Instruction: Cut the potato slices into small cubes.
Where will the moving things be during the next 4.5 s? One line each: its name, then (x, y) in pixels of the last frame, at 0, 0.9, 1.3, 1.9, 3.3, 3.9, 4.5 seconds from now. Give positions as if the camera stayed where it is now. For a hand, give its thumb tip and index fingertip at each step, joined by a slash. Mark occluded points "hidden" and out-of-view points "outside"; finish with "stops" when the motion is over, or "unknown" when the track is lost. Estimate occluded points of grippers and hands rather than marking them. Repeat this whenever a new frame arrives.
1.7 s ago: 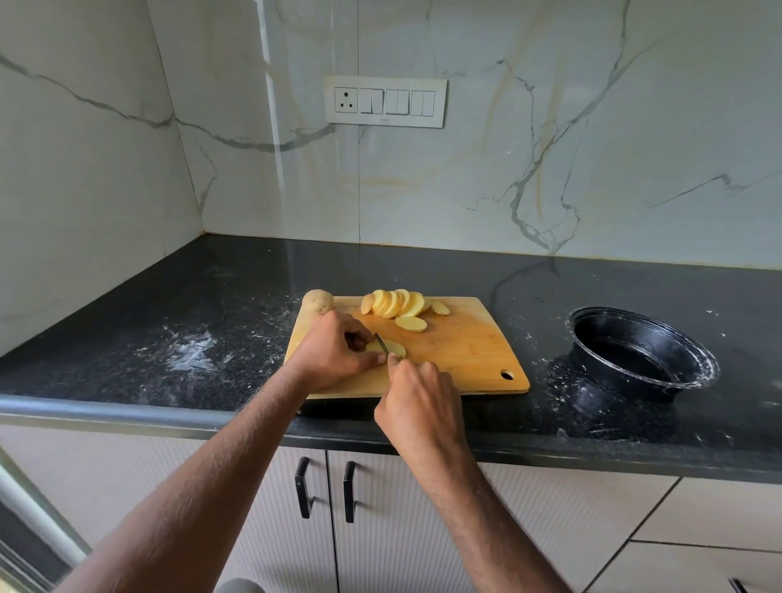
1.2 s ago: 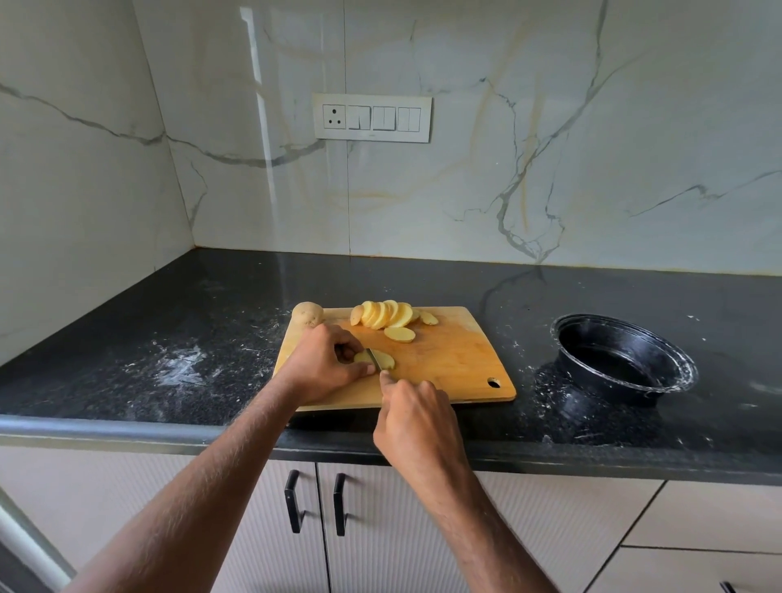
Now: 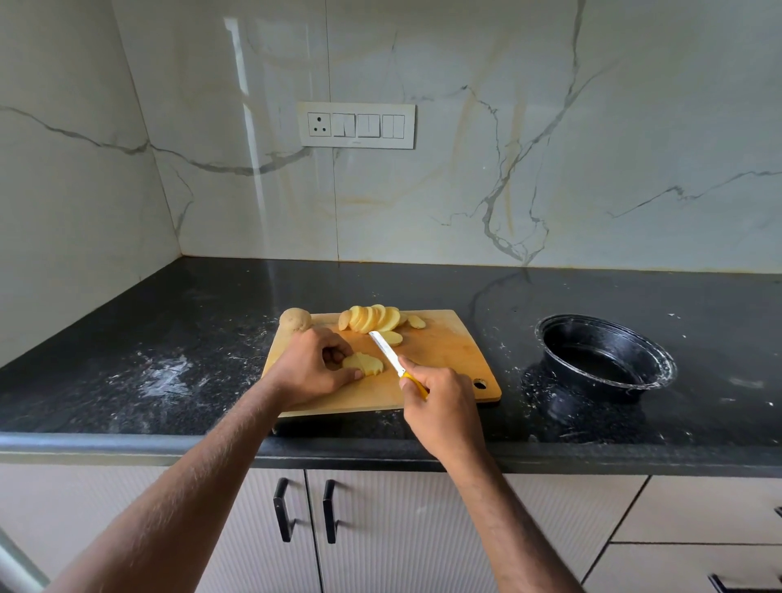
small knife with yellow handle: (398, 368) (364, 372) (354, 361) (369, 384) (354, 373) (425, 340) (416, 347)
left hand: (360, 372)/(350, 356) (352, 367)/(341, 360) (351, 367)/(342, 362) (354, 366)/(346, 356) (340, 365)/(340, 360) (393, 348)/(344, 358) (391, 378)/(380, 363)
right hand: (405, 376)/(403, 351) (369, 383)/(367, 356) (359, 380)/(356, 371) (378, 403)/(372, 381) (363, 393)/(358, 371) (425, 348)/(424, 321) (420, 356)/(417, 330)

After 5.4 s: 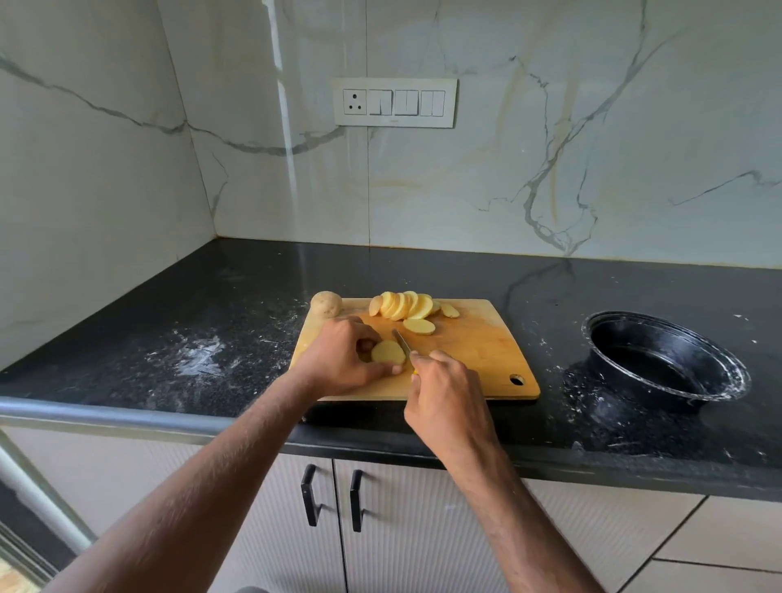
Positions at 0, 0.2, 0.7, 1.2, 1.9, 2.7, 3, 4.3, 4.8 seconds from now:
small knife with yellow handle: (408, 351) (413, 358) (399, 351) (399, 356) (407, 361) (387, 348) (399, 368) (389, 363) (387, 368)
left hand: (404, 365)/(375, 357) (398, 367)/(384, 350) (399, 359)/(383, 342) (398, 357)/(381, 344) (390, 359)/(371, 348) (384, 358)/(355, 362) (389, 353)/(373, 346) (376, 356)/(372, 350) (377, 357)/(371, 352)
right hand: (413, 371)/(410, 349) (413, 372)/(417, 343) (404, 371)/(401, 343) (406, 382)/(400, 356) (414, 376)/(408, 352) (392, 371)/(387, 355) (412, 395)/(402, 373) (395, 373)/(390, 354) (395, 385)/(387, 364)

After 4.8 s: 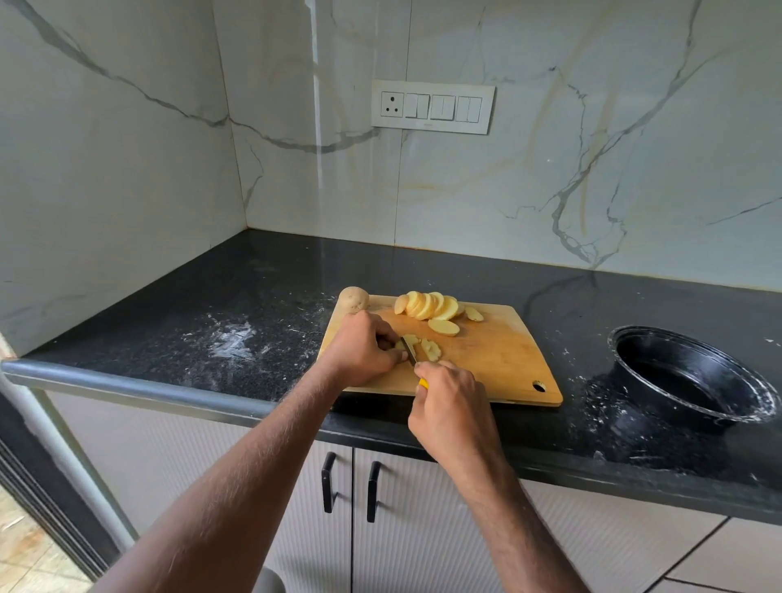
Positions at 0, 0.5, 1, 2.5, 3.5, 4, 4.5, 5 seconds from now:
small knife with yellow handle: (414, 364) (438, 366) (402, 352) (492, 355) (513, 345) (514, 342) (500, 355) (480, 360)
pale yellow potato slice: (420, 347) (416, 346) (419, 347) (497, 346) (509, 346) stops
pale yellow potato slice: (444, 326) (444, 326) (444, 326) (444, 326) (475, 321) (475, 316) (432, 342) (437, 346)
left hand: (403, 353)/(397, 348) (400, 334)/(398, 331) (378, 325)/(387, 325) (388, 332)/(396, 328) (487, 326)/(467, 307) (474, 307)/(464, 307) (420, 325)/(406, 346) (444, 353)/(440, 338)
right hand: (421, 382)/(413, 361) (443, 384)/(439, 362) (403, 381)/(401, 365) (503, 377)/(494, 359) (519, 365)/(514, 353) (516, 367)/(513, 354) (499, 356)/(507, 361) (479, 357)/(485, 364)

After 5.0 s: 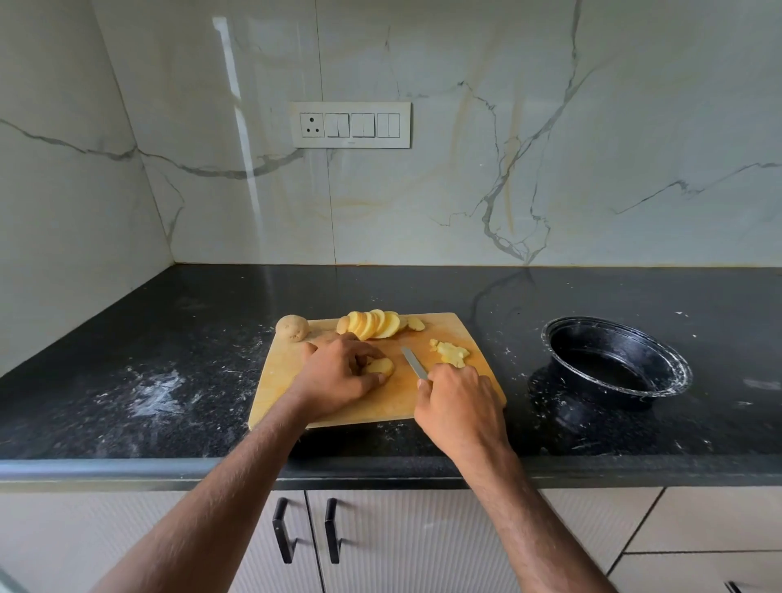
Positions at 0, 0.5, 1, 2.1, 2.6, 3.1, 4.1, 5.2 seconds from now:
small knife with yellow handle: (423, 374) (401, 375) (387, 368) (389, 379) (378, 368) (399, 393) (375, 373) (376, 383)
pale yellow potato slice: (378, 367) (366, 364) (359, 368) (356, 371) (353, 370) (362, 379) (346, 378) (351, 382)
left hand: (386, 372)/(384, 357) (379, 367)/(378, 353) (379, 368)/(376, 355) (372, 370)/(364, 355) (373, 370)/(367, 355) (374, 369)/(367, 353) (366, 371)/(362, 358) (359, 369)/(356, 362)
right hand: (421, 372)/(429, 377) (399, 383)/(400, 364) (395, 390)/(388, 371) (393, 393)/(390, 371) (383, 392)/(379, 374) (405, 409)/(401, 387) (379, 387)/(376, 377) (379, 396)/(375, 375)

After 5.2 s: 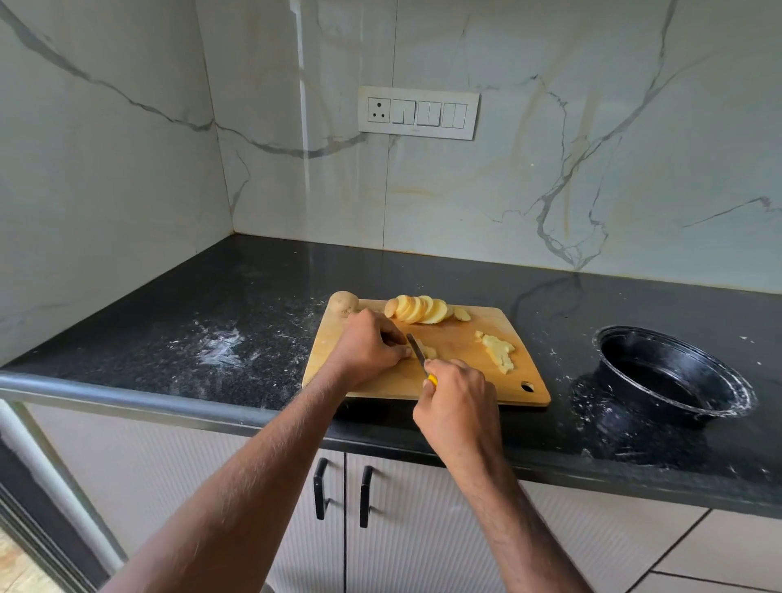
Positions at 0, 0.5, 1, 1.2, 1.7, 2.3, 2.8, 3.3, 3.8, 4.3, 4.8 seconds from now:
small knife with yellow handle: (424, 363) (416, 352) (458, 377) (466, 351) (431, 334) (437, 334) (421, 327) (438, 346) (437, 352) (433, 353) (429, 352)
pale yellow potato slice: (419, 352) (413, 348) (419, 349) (420, 349) (418, 349) (415, 351) (407, 350) (407, 347) (408, 337) stops
left hand: (405, 350)/(404, 342) (405, 349)/(405, 343) (407, 350)/(409, 332) (405, 350)/(417, 327) (403, 353)/(422, 337) (403, 363)/(420, 337) (401, 364)/(394, 361) (407, 357)/(387, 361) (413, 345)/(389, 352) (414, 343)/(403, 341) (414, 342)/(403, 345)
right hand: (426, 376)/(424, 356) (420, 374)/(417, 358) (464, 385)/(460, 374) (446, 364)/(463, 351) (437, 355)/(433, 355) (421, 362)/(429, 345) (411, 360)/(415, 342) (444, 347)/(439, 338) (440, 358)/(438, 345) (435, 360)/(434, 347) (434, 364)/(430, 356)

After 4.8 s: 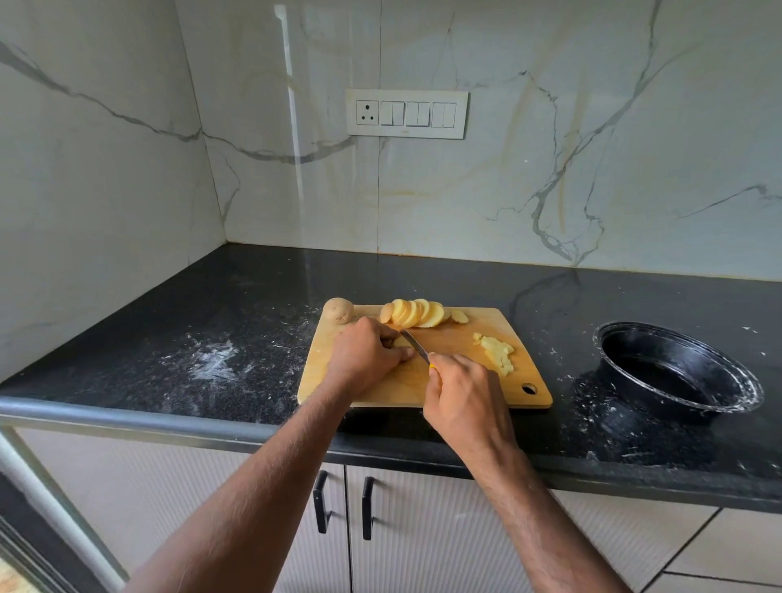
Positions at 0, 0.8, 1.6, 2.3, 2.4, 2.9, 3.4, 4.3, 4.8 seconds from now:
small knife with yellow handle: (426, 357) (413, 349) (423, 367) (414, 362) (415, 362) (410, 354) (429, 366) (413, 362) (410, 359)
left hand: (411, 347)/(400, 350) (405, 350)/(396, 346) (403, 351)/(389, 360) (402, 350)/(395, 348) (401, 348)/(395, 345) (401, 351)/(399, 345) (402, 351)/(398, 343) (393, 349)/(395, 340) (395, 351)/(397, 347)
right hand: (432, 369)/(428, 361) (423, 369)/(417, 357) (422, 375)/(422, 365) (417, 371)/(414, 363) (417, 368)/(415, 361) (412, 368)/(409, 361) (434, 378)/(429, 369) (416, 366)/(415, 356) (413, 363)/(412, 356)

